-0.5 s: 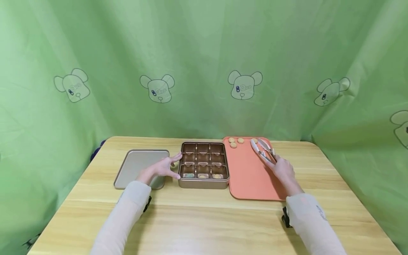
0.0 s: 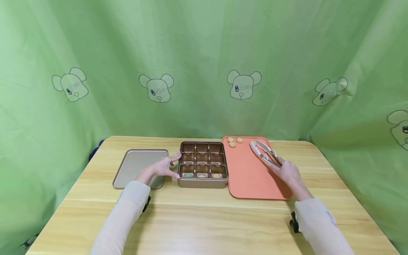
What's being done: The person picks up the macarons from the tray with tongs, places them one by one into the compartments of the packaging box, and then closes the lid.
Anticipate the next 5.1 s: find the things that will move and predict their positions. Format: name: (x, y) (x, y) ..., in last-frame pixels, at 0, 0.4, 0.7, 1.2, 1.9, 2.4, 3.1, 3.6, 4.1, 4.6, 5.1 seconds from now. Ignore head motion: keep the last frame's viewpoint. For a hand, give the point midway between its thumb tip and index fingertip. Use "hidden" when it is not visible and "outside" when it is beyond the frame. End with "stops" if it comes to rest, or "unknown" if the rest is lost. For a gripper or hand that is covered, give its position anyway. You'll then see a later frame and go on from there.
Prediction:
white and metal tongs: (268, 157) (270, 157) (269, 158) (260, 161) (250, 163) (253, 164) (258, 161) (259, 162) (255, 159) (249, 155) (253, 156)
small tan macaron: (254, 143) (253, 144) (250, 144) (233, 145) (221, 151) (215, 163) stops
right hand: (281, 159) (284, 161) (285, 162) (278, 165) (268, 167) (269, 167) (274, 166) (273, 164) (269, 161) (264, 158) (269, 159)

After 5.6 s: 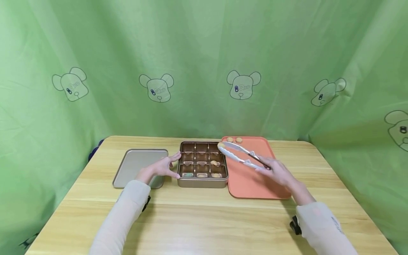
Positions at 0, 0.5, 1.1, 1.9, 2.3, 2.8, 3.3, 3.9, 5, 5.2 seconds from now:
white and metal tongs: (248, 158) (237, 162) (238, 163) (243, 160) (253, 153) (256, 157) (257, 156) (256, 153) stops
small tan macaron: (221, 145) (208, 154) (202, 163) stops
right hand: (266, 161) (255, 166) (254, 165) (258, 161) (267, 156) (269, 161) (269, 161) (267, 159) (266, 155) (266, 155)

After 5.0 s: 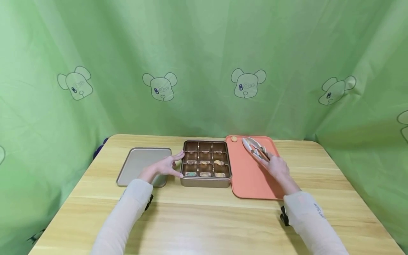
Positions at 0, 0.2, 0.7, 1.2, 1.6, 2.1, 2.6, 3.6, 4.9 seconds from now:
white and metal tongs: (258, 152) (258, 152) (261, 154) (264, 155) (263, 156) (250, 154) (252, 154) (273, 167) (247, 155)
small tan macaron: (245, 140) (245, 140) (248, 142) (251, 144) (243, 143) (241, 158) (241, 158) (248, 156) (221, 143)
right hand: (271, 155) (271, 155) (275, 160) (279, 161) (279, 160) (266, 158) (270, 158) (290, 171) (264, 159)

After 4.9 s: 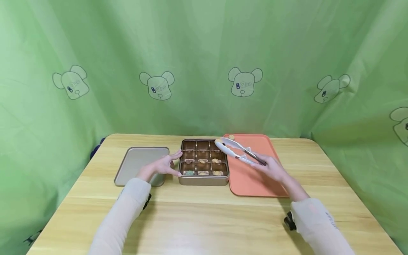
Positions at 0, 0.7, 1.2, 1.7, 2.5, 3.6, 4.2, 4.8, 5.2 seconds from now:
white and metal tongs: (244, 154) (255, 150) (254, 153) (249, 149) (245, 149) (252, 151) (234, 152) (231, 153) (234, 150)
small tan macaron: (219, 142) (216, 150) stops
small tan macaron: (231, 137) (231, 137) (231, 137) (231, 137) (230, 138) (230, 135) (208, 140) (205, 142) (202, 150)
right hand: (261, 157) (268, 153) (268, 155) (262, 152) (258, 153) (268, 155) (251, 156) (247, 156) (248, 152)

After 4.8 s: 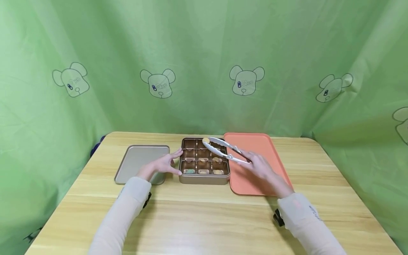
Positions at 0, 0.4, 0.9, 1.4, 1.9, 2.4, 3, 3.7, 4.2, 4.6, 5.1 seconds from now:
white and metal tongs: (232, 152) (235, 149) (241, 152) (251, 154) (260, 158) (279, 160) (294, 166) (313, 169) (313, 168) (305, 164) (305, 165)
small tan macaron: (206, 141) (203, 149) stops
right hand: (248, 155) (249, 151) (256, 153) (267, 157) (278, 162) (298, 165) (314, 170) (332, 175) (332, 172) (322, 169) (322, 171)

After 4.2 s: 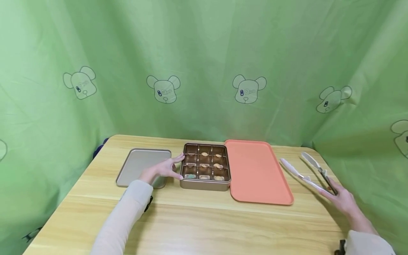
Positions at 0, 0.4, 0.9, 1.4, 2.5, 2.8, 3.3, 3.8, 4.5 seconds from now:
white and metal tongs: (313, 176) (306, 171) (306, 173) (306, 174) stops
left hand: (194, 166) (194, 166) (194, 166) (194, 166) (194, 166) (189, 168) (168, 172) (153, 177) (138, 179)
right hand: (332, 181) (322, 178) (322, 179) (323, 182) (301, 173) (285, 169) (253, 169) (228, 176) (197, 186)

